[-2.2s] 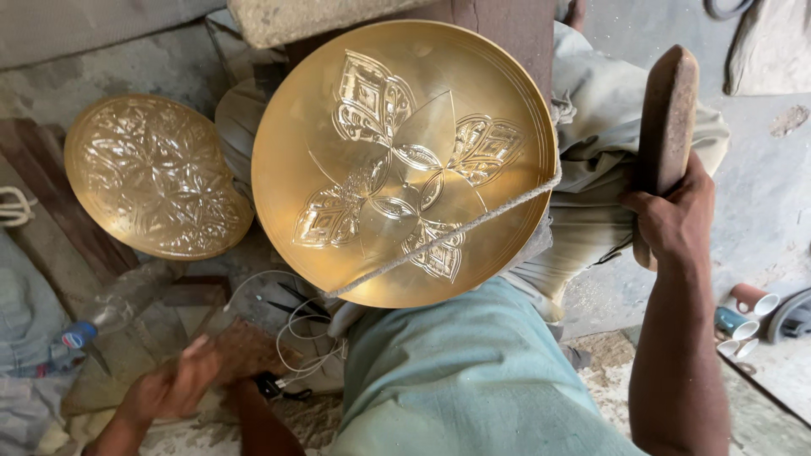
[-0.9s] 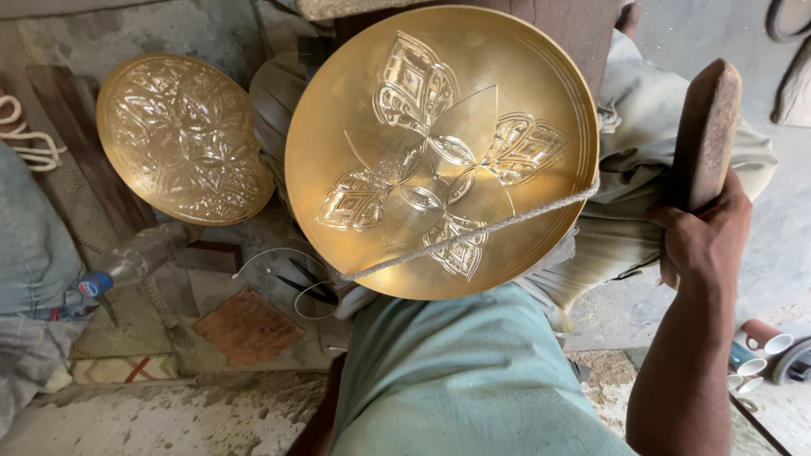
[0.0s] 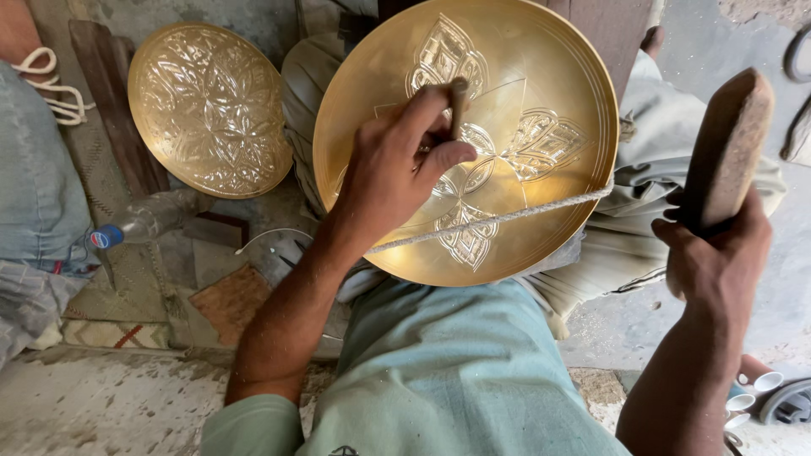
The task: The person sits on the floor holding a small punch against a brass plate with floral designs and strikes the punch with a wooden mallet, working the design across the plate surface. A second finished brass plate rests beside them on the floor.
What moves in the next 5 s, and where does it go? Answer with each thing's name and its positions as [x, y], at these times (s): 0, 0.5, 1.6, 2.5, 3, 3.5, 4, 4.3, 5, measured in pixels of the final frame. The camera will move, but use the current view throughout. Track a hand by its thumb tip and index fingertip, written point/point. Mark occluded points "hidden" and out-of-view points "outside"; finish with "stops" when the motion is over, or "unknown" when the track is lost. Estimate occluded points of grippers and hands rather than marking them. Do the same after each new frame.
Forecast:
wooden mallet stick: [718, 177] [742, 130] [665, 123] [642, 99] [577, 72] [534, 74] [514, 63] [521, 94] [529, 103]
small metal punch: [456, 111] [493, 115] [497, 132] [479, 132] [432, 142] [417, 150] [411, 151] [415, 156] [430, 160]
left hand: [478, 150]/[460, 96] [492, 149]/[492, 101] [485, 153]/[494, 123] [467, 151]/[476, 119] [447, 157]/[422, 140] [442, 161]/[413, 156] [436, 163]/[407, 165] [439, 166]/[408, 166] [449, 176]/[426, 146]
right hand: [661, 220]/[700, 185] [687, 177]/[712, 141] [701, 148]/[705, 98] [697, 130]/[684, 74] [667, 82]/[631, 41] [622, 93]/[555, 44] [603, 81]/[549, 39] [592, 88]/[535, 42] [628, 134]/[571, 97]

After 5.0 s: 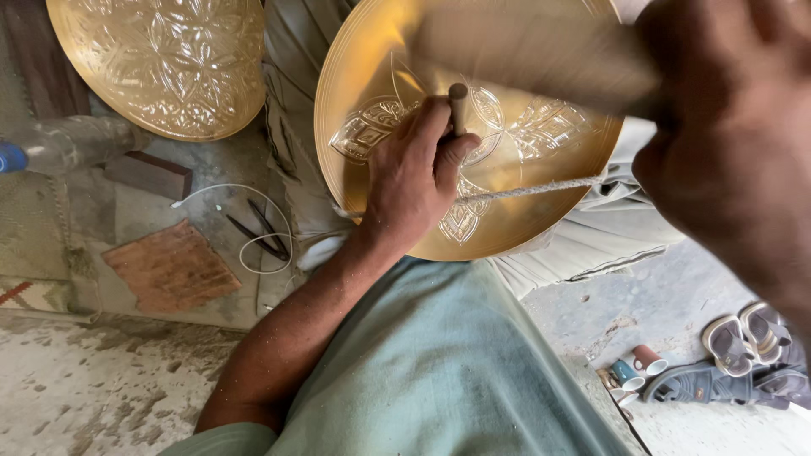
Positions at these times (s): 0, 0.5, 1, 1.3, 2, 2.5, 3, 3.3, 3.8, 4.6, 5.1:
wooden mallet stick: [596, 63] [786, 54] outside outside outside outside outside outside [710, 38] [757, 85] [738, 115]
small metal punch: [459, 117] [441, 31] [463, 31] [455, 34] [456, 37] [465, 53] [473, 64] [479, 52] [547, 42] [554, 66] [553, 74]
left hand: [475, 137]/[458, 100] [476, 50]/[438, 11] [487, 43]/[462, 4] [486, 42]/[460, 35] [486, 46]/[457, 48] [493, 57]/[463, 71] [500, 65]/[480, 72] [502, 62]/[476, 67] [548, 76]/[543, 37] [542, 95]/[555, 56] [537, 98]/[550, 62]
right hand: [686, 110]/[651, 61] [725, 114]/[739, 65] outside outside outside outside outside outside [736, 89]/outside [684, 134]/[744, 73] [689, 164]/[706, 119]

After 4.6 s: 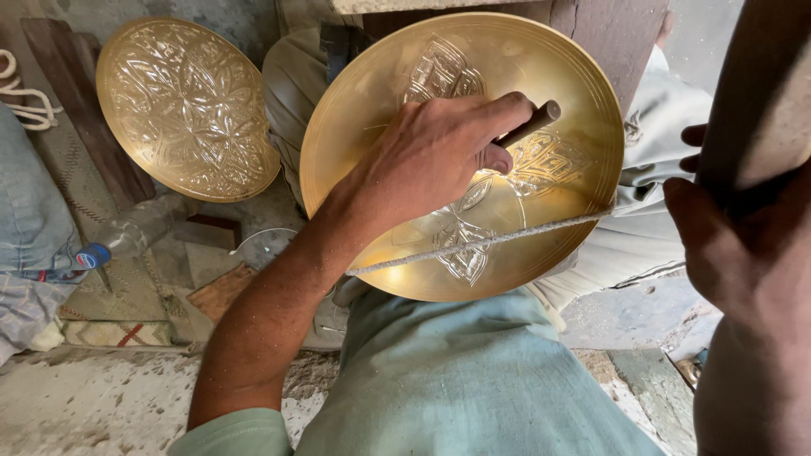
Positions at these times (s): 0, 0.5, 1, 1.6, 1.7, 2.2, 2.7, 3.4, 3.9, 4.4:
wooden mallet stick: [763, 127] [755, 148] [737, 95] [686, 83] [733, 92] [680, 95] [716, 96] [655, 61] [651, 20] [558, 35]
small metal punch: [522, 129] [523, 137] [480, 101] [493, 105] [497, 107] [502, 114] [482, 120] [470, 122] [393, 150] [382, 156]
left hand: [515, 159]/[520, 119] [510, 162]/[517, 127] [496, 137]/[485, 76] [490, 143]/[485, 92] [490, 140]/[489, 97] [482, 139]/[484, 109] [475, 149]/[469, 110] [460, 141]/[457, 118] [424, 156]/[390, 135] [411, 163]/[389, 164]
right hand: [681, 185]/[747, 113] [703, 205]/[716, 155] [701, 181]/[712, 130] [688, 160]/[696, 108] [684, 163]/[694, 113] [674, 158]/[686, 108] [664, 158]/[678, 107] [644, 128]/[662, 77] [634, 112]/[657, 58] [623, 106]/[649, 53]

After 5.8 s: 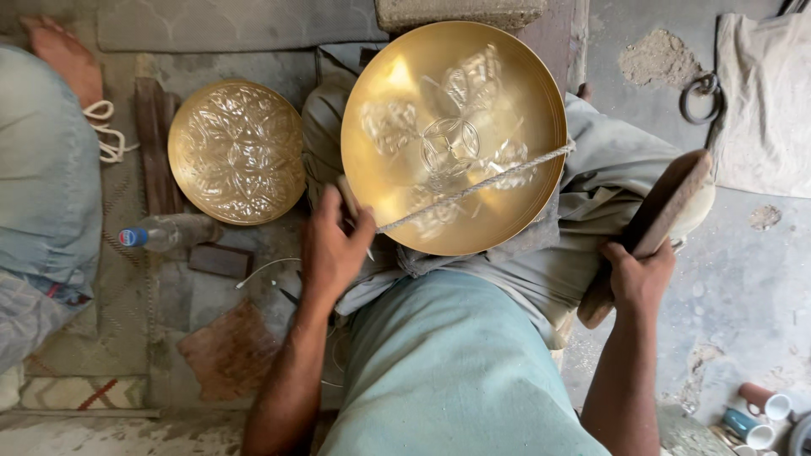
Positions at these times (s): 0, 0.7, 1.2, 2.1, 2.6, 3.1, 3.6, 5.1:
wooden mallet stick: [646, 234] [643, 225] [637, 50] outside outside outside outside [646, 66]
small metal punch: [352, 209] [395, 109] [452, 49] [447, 51] [452, 54] [453, 59] [454, 63] [472, 33]
left hand: [370, 205]/[351, 202] [417, 122]/[401, 103] [468, 65]/[449, 50] [467, 61]/[444, 59] [470, 62]/[445, 60] [470, 68]/[449, 68] [471, 71]/[455, 69] [485, 56]/[467, 36]
right hand: [608, 240]/[628, 231] [608, 228]/[635, 222] [609, 99]/[644, 39] outside outside outside outside [638, 99]/[656, 50]

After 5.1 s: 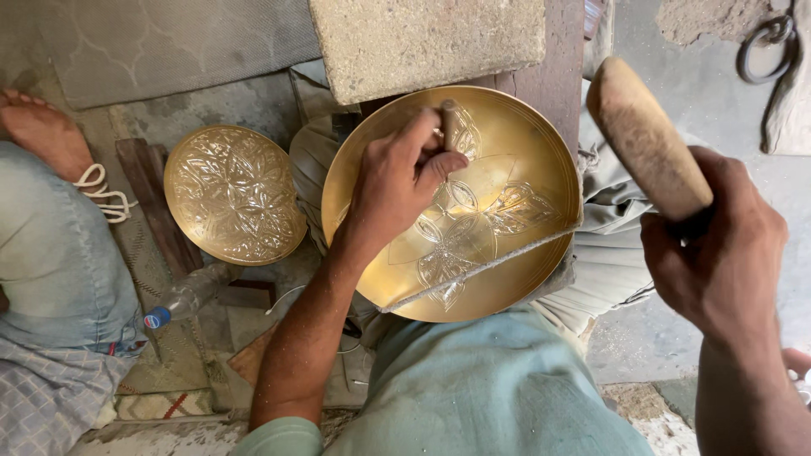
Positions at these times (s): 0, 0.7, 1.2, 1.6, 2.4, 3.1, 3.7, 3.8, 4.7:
wooden mallet stick: [669, 171] [641, 124] [638, 149] [635, 136] [622, 156] [600, 129] [624, 158] [603, 148] [624, 176]
small metal punch: [449, 130] [474, 144] [481, 151] [479, 152] [474, 163] [444, 156] [430, 196] [430, 196] [487, 192]
left hand: [467, 157]/[444, 133] [476, 173]/[471, 141] [475, 177]/[478, 141] [473, 178]/[476, 143] [469, 185]/[472, 152] [455, 183]/[441, 151] [454, 207]/[430, 203] [455, 207]/[431, 203] [489, 212]/[484, 183]
right hand: [658, 210]/[683, 154] [647, 160]/[643, 116] [652, 176]/[649, 113] [659, 171]/[657, 112] [640, 182]/[637, 123] [617, 162]/[613, 101] [665, 180]/[651, 136] [665, 180]/[635, 133] [654, 194]/[660, 153]

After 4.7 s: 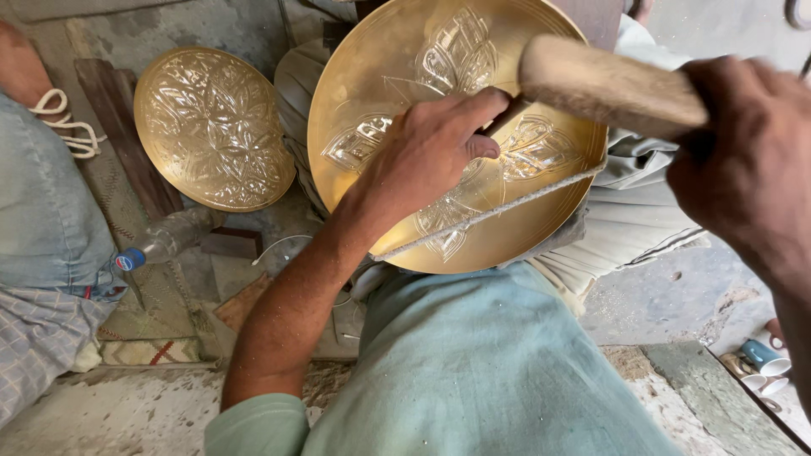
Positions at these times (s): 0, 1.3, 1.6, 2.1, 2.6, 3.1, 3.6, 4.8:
wooden mallet stick: [665, 104] [699, 120] [655, 131] [644, 126] [650, 138] [696, 105] [634, 51] [583, 43]
small metal punch: [502, 119] [504, 131] [502, 133] [496, 134] [485, 134] [458, 107] [446, 112] [413, 137]
left hand: [501, 145]/[499, 108] [492, 156]/[505, 117] [490, 160]/[497, 122] [486, 158]/[494, 123] [481, 166]/[480, 129] [468, 136]/[450, 99] [459, 138]/[441, 110] [433, 147]/[408, 130]
right hand: [699, 127]/[716, 72] [670, 154]/[667, 127] [647, 157]/[655, 127] [650, 166]/[657, 130] [665, 160]/[672, 119] [709, 144]/[728, 93] [641, 88]/[632, 54] [599, 28]/[582, 18]

